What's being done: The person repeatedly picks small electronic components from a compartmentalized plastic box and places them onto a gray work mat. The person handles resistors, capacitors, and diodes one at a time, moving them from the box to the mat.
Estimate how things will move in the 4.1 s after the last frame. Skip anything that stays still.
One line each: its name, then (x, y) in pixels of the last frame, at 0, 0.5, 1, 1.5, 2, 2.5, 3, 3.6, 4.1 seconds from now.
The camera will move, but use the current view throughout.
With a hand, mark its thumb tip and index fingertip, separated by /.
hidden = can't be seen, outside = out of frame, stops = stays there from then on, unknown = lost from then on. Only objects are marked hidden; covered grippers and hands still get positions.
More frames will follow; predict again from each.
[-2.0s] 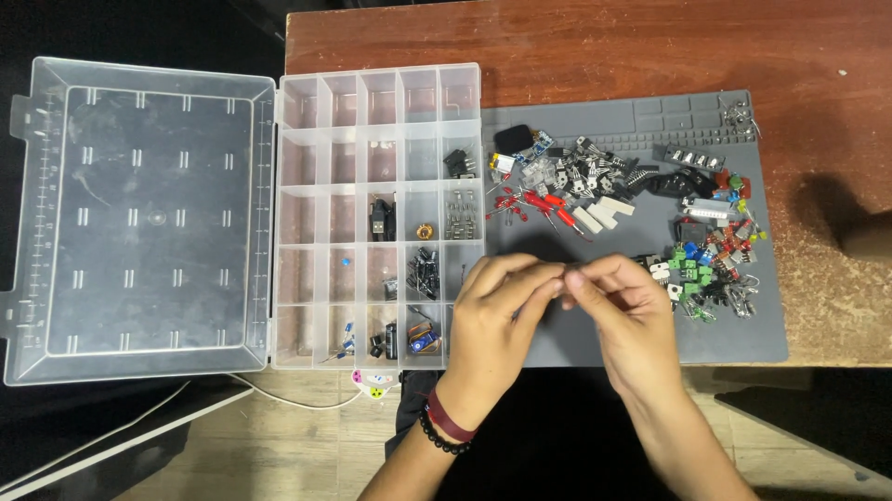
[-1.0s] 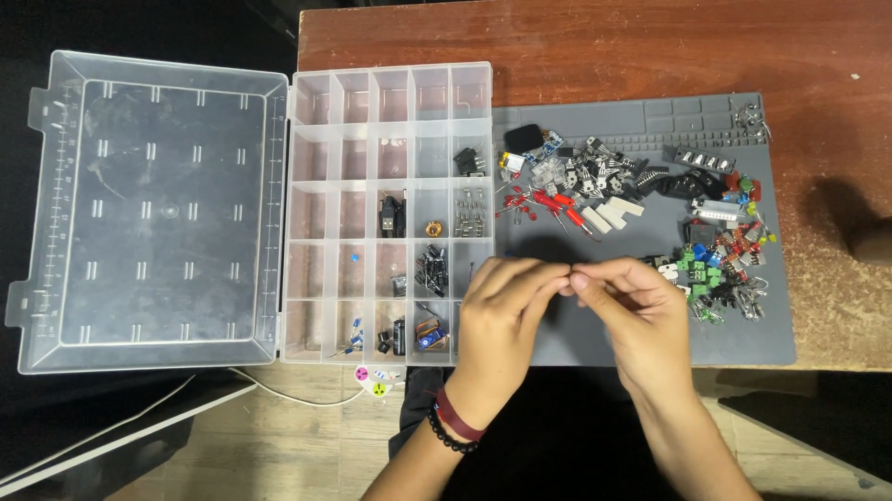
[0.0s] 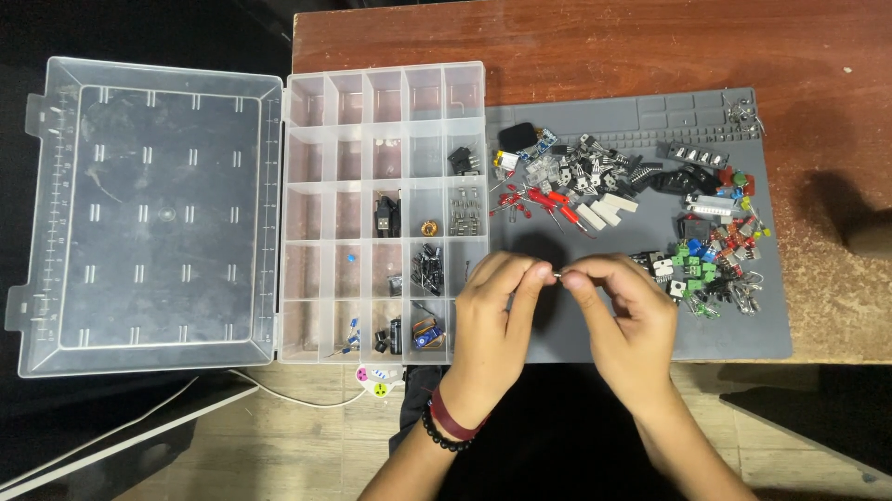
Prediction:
small diode with wire leads: hidden hidden hidden hidden hidden (500, 204) (553, 252) (560, 266) (553, 276)
left hand: (546, 263)/(551, 283) (560, 271)/(569, 276) (560, 280)/(565, 273) (453, 212)/(450, 208) (451, 220)/(451, 218) (475, 247)/(480, 245) (542, 269)/(548, 250) (561, 277)/(563, 264) (557, 281)/(565, 273)
right hand: (572, 271)/(568, 275) (580, 269)/(573, 263) (574, 266)/(564, 284) (557, 270)/(558, 305) (537, 251)/(538, 247) (512, 217)/(508, 209) (565, 252)/(554, 247) (564, 275)/(566, 260) (563, 281)/(554, 272)

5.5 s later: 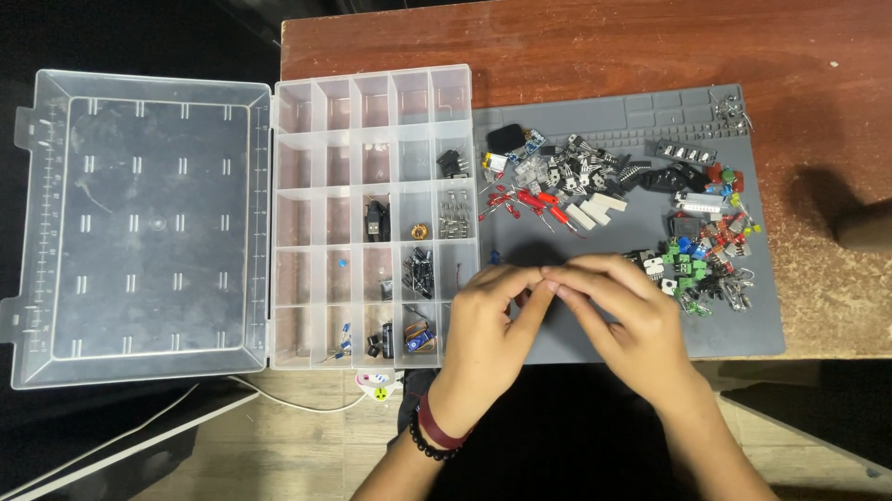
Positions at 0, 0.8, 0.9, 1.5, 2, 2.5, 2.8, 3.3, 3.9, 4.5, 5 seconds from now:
small diode with wire leads: (544, 276) (560, 269) (560, 269) (546, 273) (553, 288) (473, 222) hidden hidden hidden hidden hidden
blue LED with wire leads: (496, 289) (496, 289) (496, 289) (496, 289) (496, 289) (496, 289) (496, 289) (496, 289) (495, 285) (537, 287) (552, 288)
left hand: (551, 276)/(557, 278) (561, 274)/(554, 250) (554, 273)/(550, 249) (540, 274)/(536, 270) (552, 294)/(550, 279) (466, 229)/(461, 228) (439, 215)/(439, 210) (449, 238)/(460, 226) (466, 255)/(475, 248) (530, 288)/(540, 279) (540, 289)/(540, 287)
right hand: (559, 283)/(546, 276) (561, 288)/(554, 257) (566, 280)/(559, 262) (552, 282)/(551, 249) (567, 274)/(561, 281) (575, 270)/(569, 310) (570, 271)/(570, 306) (523, 267)/(521, 259) (504, 289)/(503, 283) (549, 285)/(548, 282) (555, 294)/(558, 281)

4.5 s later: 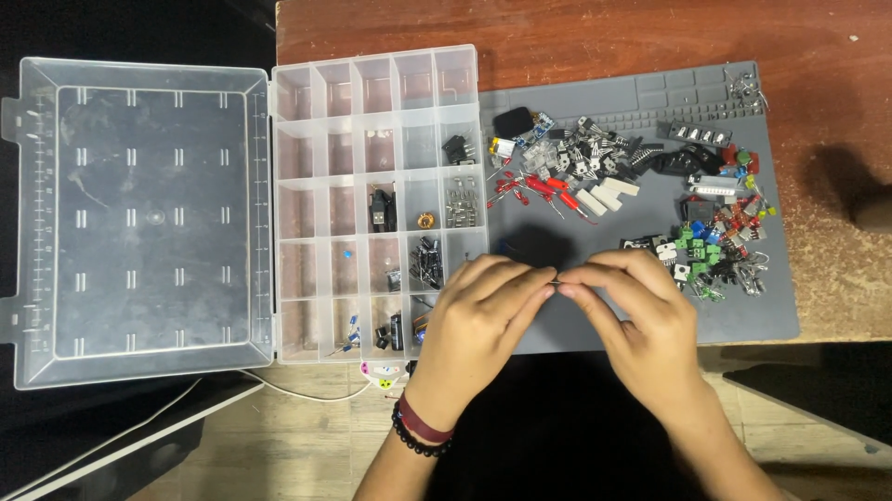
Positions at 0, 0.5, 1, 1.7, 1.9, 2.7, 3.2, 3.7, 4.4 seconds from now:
blue LED with wire leads: (555, 283) (571, 284) (580, 307) (589, 294) (585, 295) (589, 300) stops
left hand: (548, 284)/(558, 275) (558, 285)/(558, 282) (568, 308)/(571, 307) (569, 302)/(581, 294) (568, 301)/(578, 293) (578, 303)/(583, 300) (573, 308)/(581, 303) (577, 306)/(587, 298) (581, 303)/(580, 300)
right hand: (566, 279)/(565, 277) (573, 290)/(575, 275) (593, 306)/(587, 303) (594, 295)/(596, 287) (590, 298)/(594, 288) (600, 301)/(597, 295) (602, 303)/(601, 301) (588, 306)/(596, 294) (593, 308)/(603, 296)

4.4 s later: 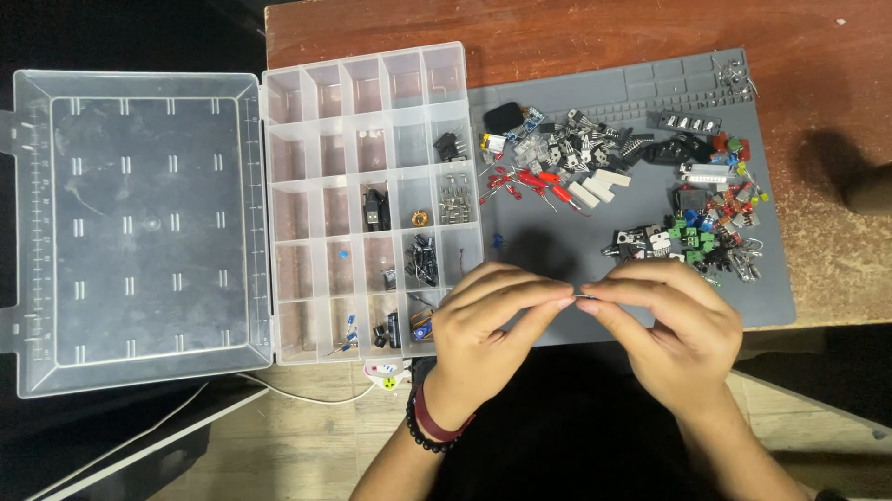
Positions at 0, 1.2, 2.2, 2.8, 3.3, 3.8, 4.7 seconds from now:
blue LED with wire leads: (577, 295) (450, 321) hidden hidden hidden hidden hidden
blue LED with wire leads: (499, 242) (499, 242) (491, 245) (508, 250) (532, 270) (529, 275) (539, 282)
left hand: (568, 294)/(566, 291) (431, 325)/(433, 321) (336, 335)/(333, 315) (469, 289)/(469, 260) (524, 275)/(530, 271) (521, 276)/(525, 277) (529, 287)/(541, 277)
right hand: (582, 299)/(590, 287) (570, 305)/(576, 278) (511, 252)/(512, 237) (524, 247)/(523, 244) (545, 263)/(540, 262) (543, 277)/(537, 272) (549, 281)/(548, 281)

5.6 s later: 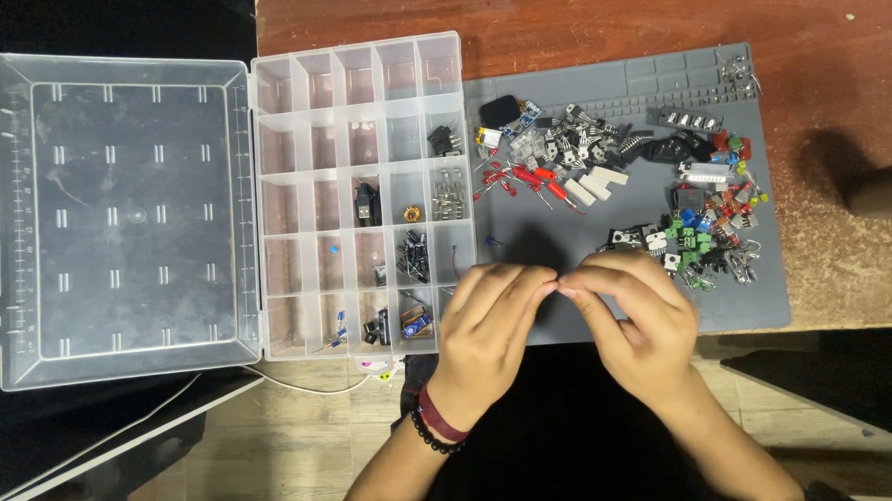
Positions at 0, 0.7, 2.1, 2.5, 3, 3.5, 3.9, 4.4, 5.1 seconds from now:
blue LED with wire leads: (559, 284) (566, 284) (564, 291) (558, 283) (556, 271) (565, 279) (581, 284) (579, 291) (591, 284)
left hand: (549, 279)/(556, 274) (547, 286)/(565, 279) (567, 295)/(563, 285) (554, 278)/(549, 241) (545, 273)/(549, 266) (555, 273)/(557, 276) (571, 287)/(573, 281) (570, 291)/(571, 286) (574, 292)/(581, 284)
right hand: (567, 277)/(565, 282) (570, 279)/(577, 280) (572, 289)/(570, 279) (562, 290)/(573, 243) (568, 274)/(568, 268) (575, 279)/(574, 274) (588, 279)/(588, 274) (585, 288)/(585, 288) (591, 285)/(592, 273)

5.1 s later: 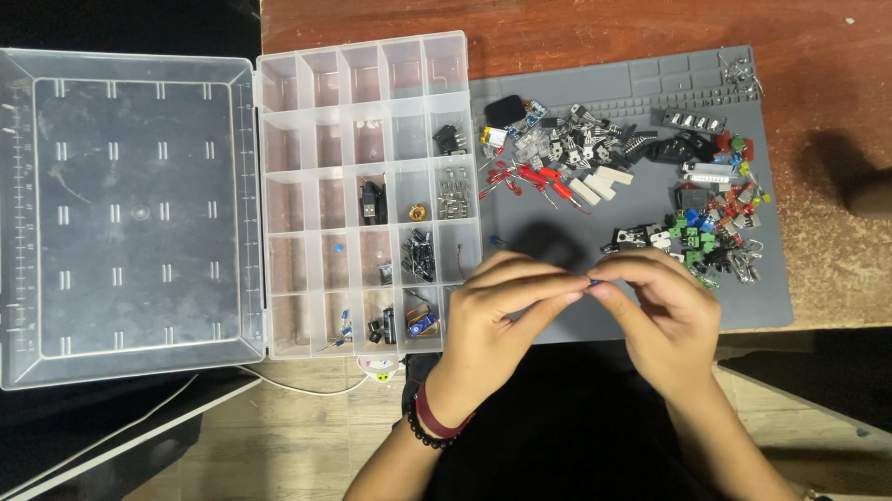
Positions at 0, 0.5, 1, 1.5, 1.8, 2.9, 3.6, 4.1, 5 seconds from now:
blue LED with wire leads: (594, 283) (583, 285) (596, 287) (588, 286) (584, 286) (578, 285) (341, 312) (342, 308) (344, 300)
blue LED with wire leads: (495, 239) (495, 239) (495, 239) (495, 239) (495, 239) (495, 239) (495, 239) (495, 239) (554, 251)
left hand: (578, 290)/(585, 282) (574, 286)/(580, 286) (570, 285)/(576, 283) (579, 285)/(579, 282) (572, 288)/(572, 281) (569, 285)/(576, 280) (322, 329)/(313, 316) (337, 338)/(330, 318) (547, 268)/(549, 252)
right hand: (593, 284)/(594, 272) (591, 284)/(594, 281) (590, 286)/(592, 278) (593, 282)/(595, 280) (590, 289)/(597, 284) (584, 284)/(585, 282) (580, 272)/(586, 268) (540, 263)/(543, 256) (576, 250)/(575, 252)

